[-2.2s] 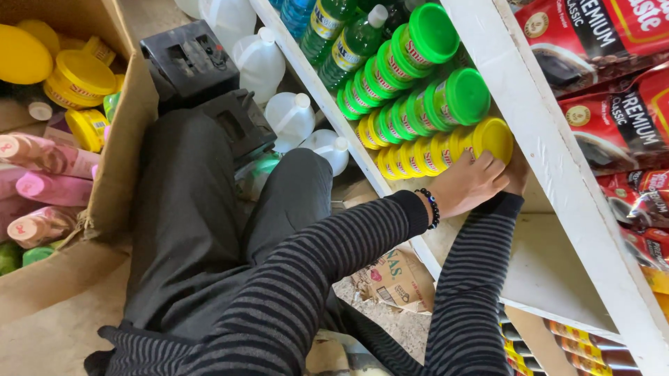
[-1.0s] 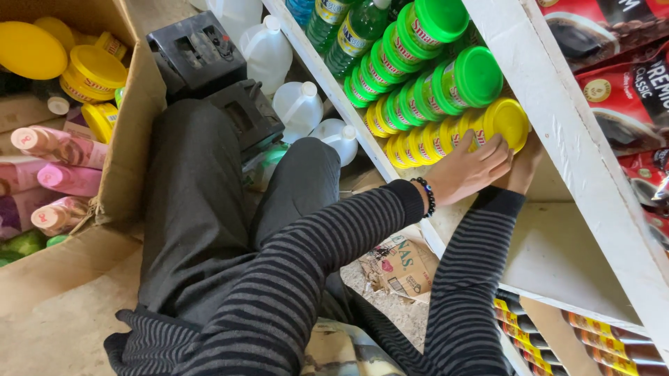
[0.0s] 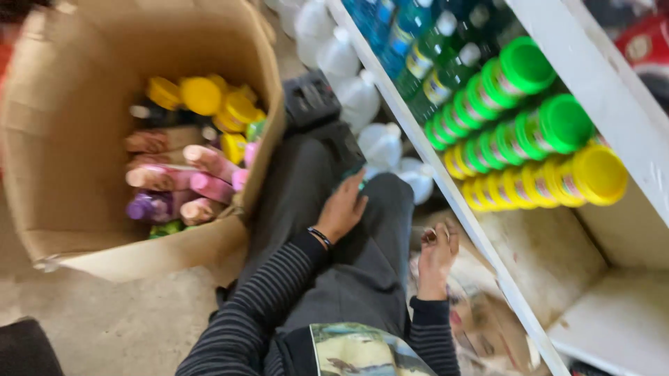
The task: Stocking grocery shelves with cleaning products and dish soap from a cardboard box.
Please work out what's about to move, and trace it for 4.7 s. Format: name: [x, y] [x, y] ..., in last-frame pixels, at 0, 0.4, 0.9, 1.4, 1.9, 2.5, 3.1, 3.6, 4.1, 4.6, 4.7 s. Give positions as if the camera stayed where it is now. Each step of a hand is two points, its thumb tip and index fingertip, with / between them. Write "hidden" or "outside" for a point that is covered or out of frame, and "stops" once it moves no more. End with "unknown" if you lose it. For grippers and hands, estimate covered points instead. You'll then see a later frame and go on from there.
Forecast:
left hand: [369, 200]/[368, 170] [358, 178]/[354, 153] [228, 112]/[214, 81] [249, 179]/[243, 163] [250, 177]/[244, 169] [253, 182]/[242, 175] [224, 162]/[217, 159] [228, 164]/[224, 160] [229, 166]/[222, 160] [232, 165]/[225, 161] [233, 165]/[228, 162]
right hand: [441, 224]/[450, 217] [372, 161]/[368, 145] [238, 117]/[234, 87] [229, 167]/[233, 155] [245, 168]/[250, 166] [244, 170]/[246, 167] [226, 156]/[221, 152] [232, 165]/[227, 158] [233, 169]/[223, 158] stops

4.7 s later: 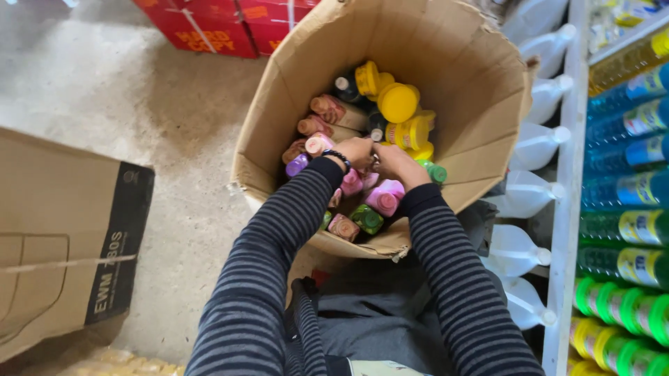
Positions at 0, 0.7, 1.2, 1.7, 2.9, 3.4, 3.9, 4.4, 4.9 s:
yellow Smart dish paste tub: [408, 133] [408, 133] [408, 133] [408, 133] [412, 148] [411, 136] [410, 132] [463, 113] [653, 235]
left hand: [372, 158]/[367, 151] [371, 160]/[365, 151] [369, 158]/[363, 146] [378, 158]/[371, 147] [409, 138]/[405, 141] [401, 137]/[400, 138] [391, 135]/[389, 120] [416, 91]/[416, 93] [551, 196]/[558, 158]
right hand: [371, 166]/[370, 151] [371, 165]/[370, 147] [369, 165]/[371, 146] [407, 155]/[406, 143] [417, 159]/[422, 153] [404, 151]/[395, 150] [418, 142]/[412, 142] [456, 113]/[445, 108] [569, 209]/[552, 188]

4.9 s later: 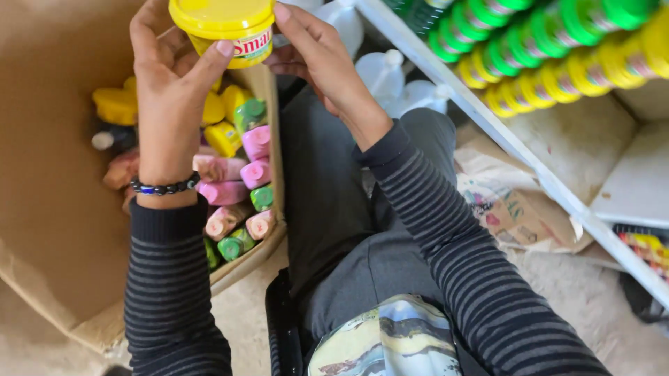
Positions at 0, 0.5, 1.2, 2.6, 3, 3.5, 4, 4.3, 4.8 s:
yellow Smart dish paste tub: [227, 28] [570, 64] [613, 122] [598, 104] [587, 89] [628, 43] outside outside outside
left hand: [230, 48]/[188, 1] [433, 63]/[406, 38] [515, 128]/[500, 106] [504, 106]/[497, 100] [482, 95]/[468, 82] [487, 61]/[473, 30] [517, 29]/outside outside outside
right hand: [287, 16]/[263, 11] [462, 70]/[455, 56] [531, 130]/[519, 123] [521, 109]/[505, 102] [503, 110]/[508, 85] [497, 77]/[528, 42] [521, 41]/[565, 7] outside outside

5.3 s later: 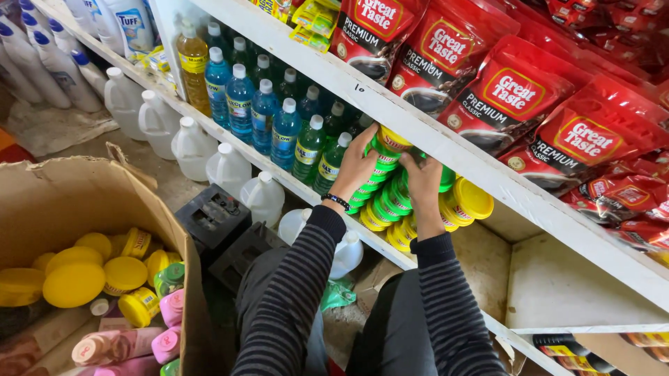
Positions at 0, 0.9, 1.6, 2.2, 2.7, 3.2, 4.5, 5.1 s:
yellow Smart dish paste tub: [394, 139] [382, 123] [383, 124] [384, 124] [381, 123] [381, 123] hidden hidden
left hand: [373, 150]/[376, 123] [370, 142]/[371, 114] [372, 143]/[372, 115] [372, 144]/[371, 116] [370, 147]/[361, 115] [344, 184]/[340, 164] [79, 290]/[64, 291] [73, 289]/[64, 288]
right hand: [401, 155]/[410, 139] [396, 143]/[408, 125] [395, 144]/[406, 127] [395, 144]/[403, 128] [394, 158]/[412, 137] [381, 192]/[381, 187] [77, 263]/[77, 261] [82, 252]/[88, 252]

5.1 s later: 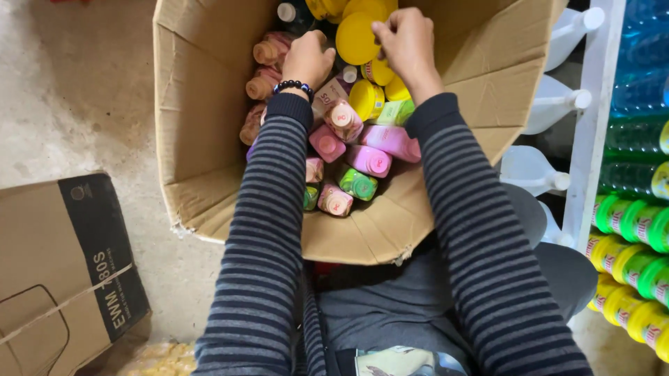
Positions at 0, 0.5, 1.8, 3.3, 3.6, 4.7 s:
yellow Smart dish paste tub: [359, 39] [359, 39] [429, 13] [634, 253] [615, 242] outside
left hand: [332, 51]/[323, 40] [334, 45]/[321, 50] [399, 0]/outside [613, 252]/[614, 227] [615, 237]/[593, 224] [659, 263]/[665, 230]
right hand: [378, 26]/[379, 29] [388, 50]/[389, 28] outside/[470, 10] [633, 275]/[665, 264] [617, 260]/[645, 249] [645, 276]/outside

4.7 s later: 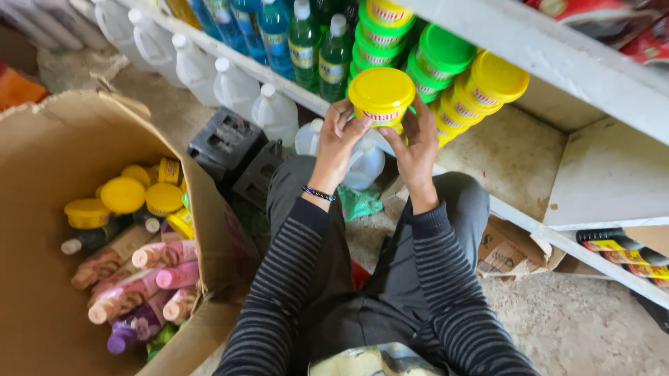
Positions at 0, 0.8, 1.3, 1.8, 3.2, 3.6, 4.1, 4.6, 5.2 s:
yellow Smart dish paste tub: [382, 97] [442, 62] [443, 50] [442, 46] [437, 43] [429, 38] [429, 38] hidden hidden
left hand: [366, 120]/[356, 98] [424, 95]/[406, 50] [428, 80]/[409, 33] [433, 65]/[411, 21] [420, 73]/[409, 21] [369, 116]/[357, 81] [352, 156]/[351, 135] [275, 179]/[260, 160] [120, 253]/[112, 242]
right hand: [379, 131]/[412, 94] [427, 100]/[462, 77] [430, 92]/[464, 67] [421, 92]/[461, 60] [408, 93]/[462, 58] [406, 97]/[430, 82] [347, 109]/[348, 109] [304, 128]/[306, 125] [180, 168]/[172, 155]

